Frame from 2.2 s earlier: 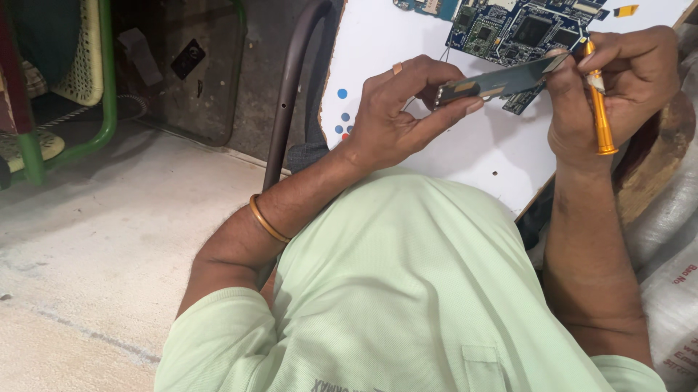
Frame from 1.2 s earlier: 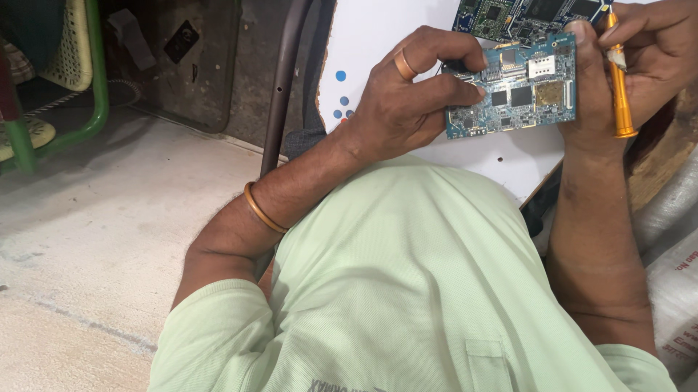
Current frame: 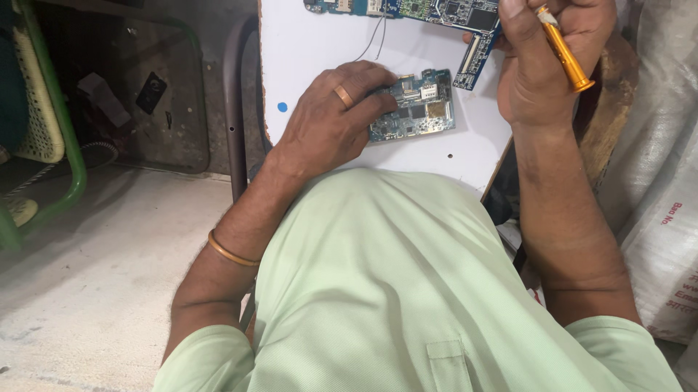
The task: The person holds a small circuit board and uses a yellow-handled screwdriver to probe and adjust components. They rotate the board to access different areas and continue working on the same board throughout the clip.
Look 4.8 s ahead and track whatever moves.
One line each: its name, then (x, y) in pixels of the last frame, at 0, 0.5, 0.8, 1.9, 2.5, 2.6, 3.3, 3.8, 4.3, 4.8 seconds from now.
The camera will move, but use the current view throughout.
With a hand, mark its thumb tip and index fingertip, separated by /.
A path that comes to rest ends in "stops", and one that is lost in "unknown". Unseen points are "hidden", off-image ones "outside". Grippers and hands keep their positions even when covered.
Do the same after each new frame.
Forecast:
small rectangular teal circuit board: (408, 107) (413, 98) (421, 99) stops
L-shaped blue circuit board with wires: (464, 15) (451, 16) (418, 26) (383, 49) (384, 60) stops
yellow-handled screwdriver: (561, 47) (558, 48) (529, 54) (543, 43) (543, 44) (542, 45) (535, 46) stops
left hand: (364, 108)/(388, 106) (372, 107)/(388, 99) (359, 59)/(319, 4) (373, 89)/(380, 82) (381, 102)/(384, 107) (378, 99)/(384, 102) stops
right hand: (508, 2)/(527, 17) (503, 11)/(524, 21) (467, 26)/(494, 30) (485, 16)/(510, 19) (486, 13)/(510, 23) (485, 14)/(509, 24) (482, 24)/(507, 30) (488, 17)/(511, 21) (491, 16)/(511, 25) (482, 19)/(509, 26)

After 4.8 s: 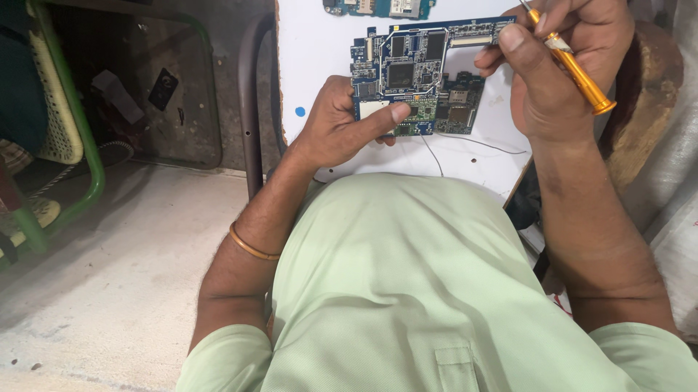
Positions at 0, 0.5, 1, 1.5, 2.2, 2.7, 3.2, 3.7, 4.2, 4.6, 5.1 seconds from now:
L-shaped blue circuit board with wires: (408, 73) (409, 72) (409, 57) (419, 43) (418, 37) (410, 37) (419, 32) (414, 34) (416, 33) (417, 33) (407, 28)
yellow-handled screwdriver: (567, 60) (569, 66) (571, 65) (583, 61) (582, 63) (571, 66) (581, 62) (575, 65) (577, 63) (577, 63) (563, 68)
left hand: (404, 108)/(410, 110) (407, 103)/(407, 111) (398, 97)/(402, 76) (398, 115)/(393, 65) (394, 88)/(387, 53) (387, 76)/(386, 51) (375, 72)/(383, 36) (352, 56)/(376, 65) (336, 51)/(381, 64) (326, 48)/(382, 45) (388, 75)/(369, 19)
right hand: (512, 32)/(540, 38) (513, 34)/(544, 39) (514, 31)/(545, 36) (531, 22)/(560, 30) (531, 31)/(561, 33) (522, 34)/(550, 38) (531, 28)/(560, 32) (526, 30)/(556, 34) (528, 32)/(555, 34) (529, 33)/(555, 35) (515, 34)/(547, 37)

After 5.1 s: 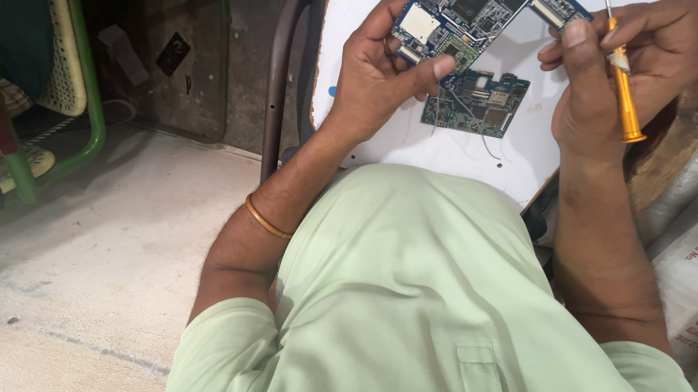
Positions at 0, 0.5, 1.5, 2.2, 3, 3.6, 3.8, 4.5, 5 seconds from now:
L-shaped blue circuit board with wires: (469, 15) (467, 15) (452, 53) (452, 52) (498, 37) (467, 70) (468, 75) (461, 67) (464, 73)
yellow-handled screwdriver: (622, 77) (615, 79) (605, 80) (599, 82) (656, 72) (621, 83) (624, 80) (615, 79) (618, 79)
left hand: (443, 61)/outside (434, 55)/outside (448, 63)/(452, 48) (440, 57)/(450, 43) (295, 84)/(443, 42) (437, 92)/(456, 51) (455, 92)/(462, 64) (415, 23)/(451, 39) (429, 43)/(449, 52)
right hand: (578, 36)/(609, 43) (574, 40)/(605, 43) (555, 56)/(588, 52) (550, 57)/(581, 53) (608, 44)/(627, 43) (575, 54)/(609, 54) (574, 49)/(610, 50) (565, 51)/(601, 49) (571, 47)/(604, 48)

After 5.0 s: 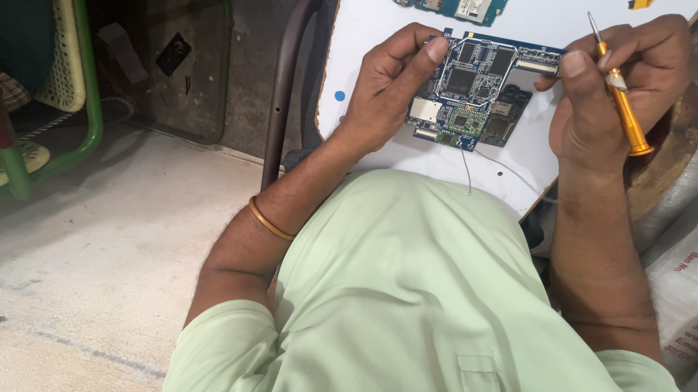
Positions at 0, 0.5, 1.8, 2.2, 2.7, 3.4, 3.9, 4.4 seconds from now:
L-shaped blue circuit board with wires: (468, 82) (473, 86) (500, 49) (511, 27) (508, 32) (509, 31) (515, 26) (516, 25)
yellow-handled screwdriver: (619, 91) (622, 89) (652, 87) (658, 77) (625, 86) (614, 89) (649, 76) (651, 74)
left hand: (435, 51)/(454, 61) (432, 54)/(456, 53) (443, 100)/(449, 42) (423, 54)/(454, 46) (421, 52)/(439, 70) (424, 51)/(442, 67) (428, 56)/(451, 50) (439, 79)/(447, 64)
right hand: (575, 59)/(607, 61) (573, 59)/(609, 61) (618, 39)/(649, 49) (614, 33)/(650, 37) (565, 50)/(631, 39) (568, 45)/(614, 45) (612, 25)/(637, 40) (608, 31)/(640, 35)

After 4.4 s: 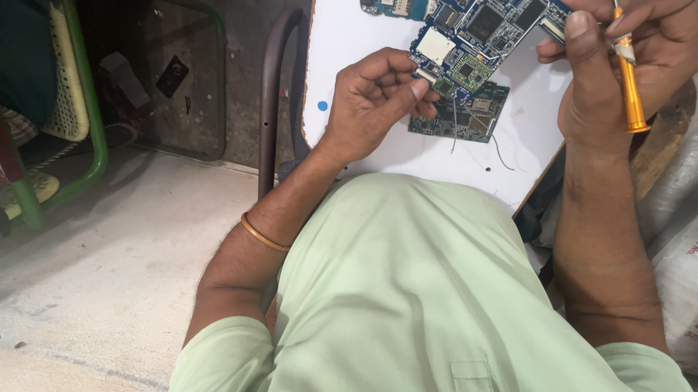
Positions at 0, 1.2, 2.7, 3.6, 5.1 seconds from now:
L-shaped blue circuit board with wires: (489, 28) (478, 46) (482, 52) (459, 41) (464, 90)
yellow-handled screwdriver: (627, 68) (624, 75) (625, 70) (590, 84) (604, 78)
left hand: (418, 85)/(424, 71) (410, 107)/(416, 85) (415, 117)/(419, 88) (389, 90)/(379, 59) (413, 71)/(422, 40)
right hand: (580, 28)/(613, 29) (569, 51)/(601, 45) (569, 46)/(590, 47) (547, 57)/(574, 53) (550, 49)/(572, 51)

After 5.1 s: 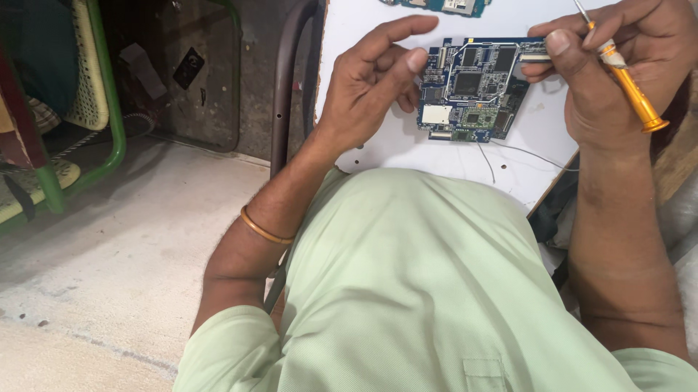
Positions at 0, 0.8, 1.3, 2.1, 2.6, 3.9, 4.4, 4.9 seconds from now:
L-shaped blue circuit board with wires: (473, 84) (452, 70) (452, 69) (454, 69) (442, 75) (458, 75) (455, 78) (458, 85)
yellow-handled screwdriver: (619, 72) (602, 72) (602, 75) (602, 78) (599, 78) (610, 75) (600, 80) (600, 79)
left hand: (422, 63)/(431, 32) (410, 35)/(421, 26) (408, 39)/(422, 27) (405, 39)/(415, 18) (403, 31)/(412, 15) (409, 49)/(429, 24) (411, 52)/(429, 23) (421, 70)/(432, 42)
right hand: (563, 41)/(587, 43) (526, 59)/(569, 44) (528, 54)/(567, 53) (529, 55)/(572, 44) (542, 42)/(564, 47) (543, 55)/(574, 52) (533, 59)/(570, 46) (529, 60)/(571, 46)

